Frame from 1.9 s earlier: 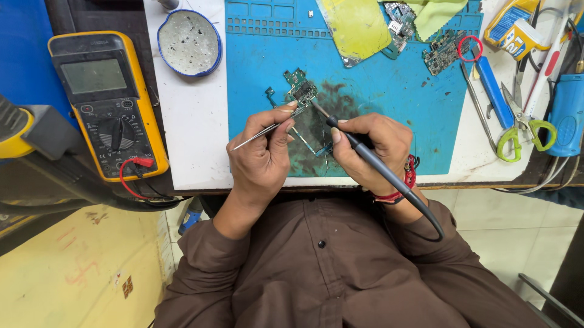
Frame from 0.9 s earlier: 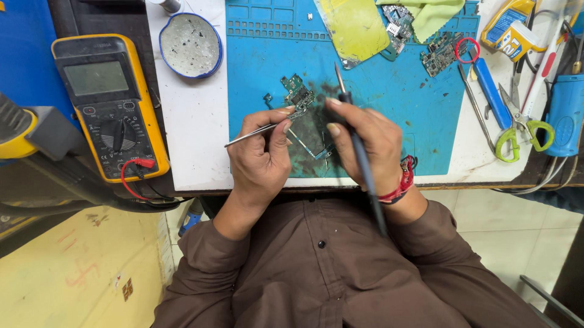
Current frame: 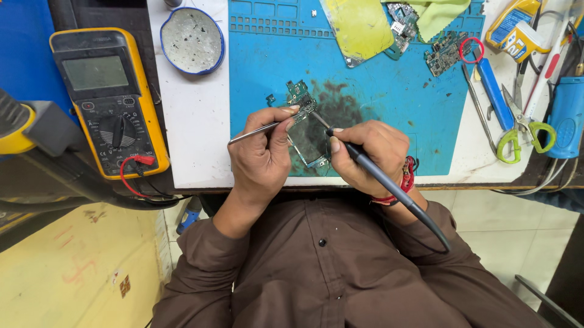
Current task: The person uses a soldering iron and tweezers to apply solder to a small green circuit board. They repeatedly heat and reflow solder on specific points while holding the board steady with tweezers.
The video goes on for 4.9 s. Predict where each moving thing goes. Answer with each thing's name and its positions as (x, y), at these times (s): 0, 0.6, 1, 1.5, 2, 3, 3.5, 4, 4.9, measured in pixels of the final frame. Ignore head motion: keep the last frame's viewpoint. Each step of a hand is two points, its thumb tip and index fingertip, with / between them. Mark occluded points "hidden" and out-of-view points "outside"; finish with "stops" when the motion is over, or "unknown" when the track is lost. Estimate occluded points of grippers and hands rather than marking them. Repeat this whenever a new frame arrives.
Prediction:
soldering iron with dark grey handle: (369, 165) (365, 166) (385, 154) hidden hidden (375, 130) hidden hidden (366, 158)
metal tweezers: (265, 128) (264, 129) (261, 129) (234, 129) (206, 147) (252, 118) (224, 122) (224, 123) (261, 114)
small green circuit board with L-shaped arm: (300, 108) (299, 109) (298, 112) (282, 126) (290, 119) (298, 108) (286, 119) (292, 116) (298, 97)
left hand: (288, 118)/(286, 112) (288, 119)/(286, 112) (283, 121)/(279, 112) (255, 123)/(255, 118) (219, 139)/(217, 128) (281, 113)/(276, 106) (254, 114)/(246, 107) (253, 116)/(246, 107) (291, 104)/(286, 101)
right hand: (334, 139)/(342, 134) (333, 139)/(339, 134) (350, 116)/(355, 102) unknown

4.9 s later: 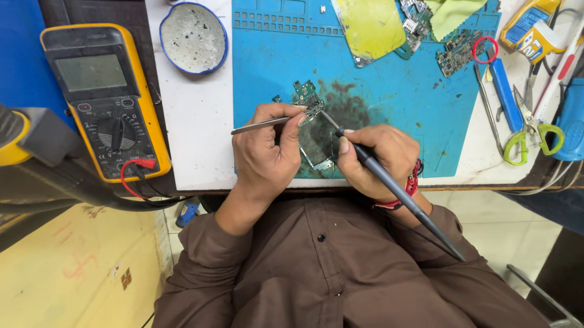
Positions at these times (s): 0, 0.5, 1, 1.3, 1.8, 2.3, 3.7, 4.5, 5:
small green circuit board with L-shaped arm: (308, 107) (309, 105) (311, 104) (312, 103) (315, 103) (316, 102) stops

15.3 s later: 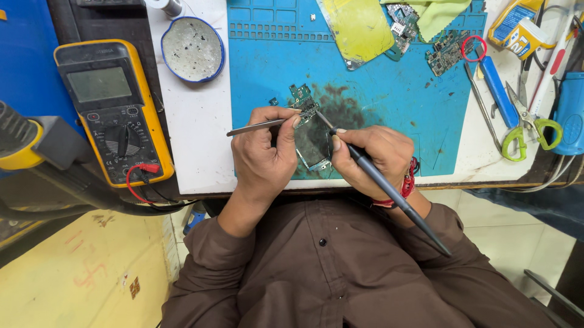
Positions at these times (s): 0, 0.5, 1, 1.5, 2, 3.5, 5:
soldering iron with dark grey handle: (369, 167) (369, 166) (371, 167) (371, 168) (371, 167) (371, 169) (332, 150)
metal tweezers: (266, 125) (266, 125) (265, 124) (265, 124) (265, 123) (265, 132) (232, 141)
small green circuit board with L-shaped arm: (304, 108) (305, 106) (307, 104) (308, 105) (308, 104) (309, 110) (297, 122)
left hand: (295, 115)/(290, 113) (295, 115)/(290, 114) (295, 114)/(290, 113) (295, 115)/(290, 113) (295, 114)/(290, 112) (290, 122)/(283, 119) (258, 130)/(248, 123)
right hand: (336, 138)/(343, 133) (337, 137)/(344, 131) (339, 137)/(348, 135) (340, 138)/(347, 135) (340, 136)/(347, 133) (336, 140)/(343, 138) (311, 139)/(314, 100)

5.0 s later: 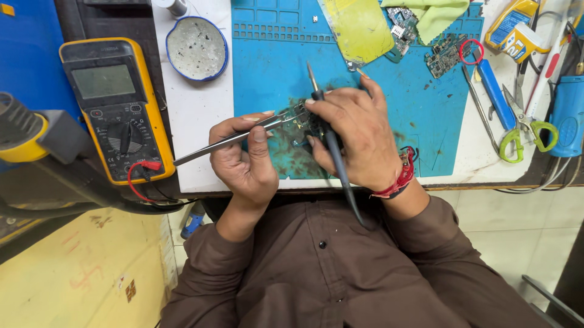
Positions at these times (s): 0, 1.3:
soldering iron with dark grey handle: (334, 149) (367, 164)
metal tweezers: (235, 138) (266, 130)
small green circuit board with L-shaped arm: (299, 120) (311, 124)
left hand: (261, 127)/(251, 121) (294, 118)/(291, 117)
right hand: (313, 137)/(317, 99) (335, 138)/(340, 136)

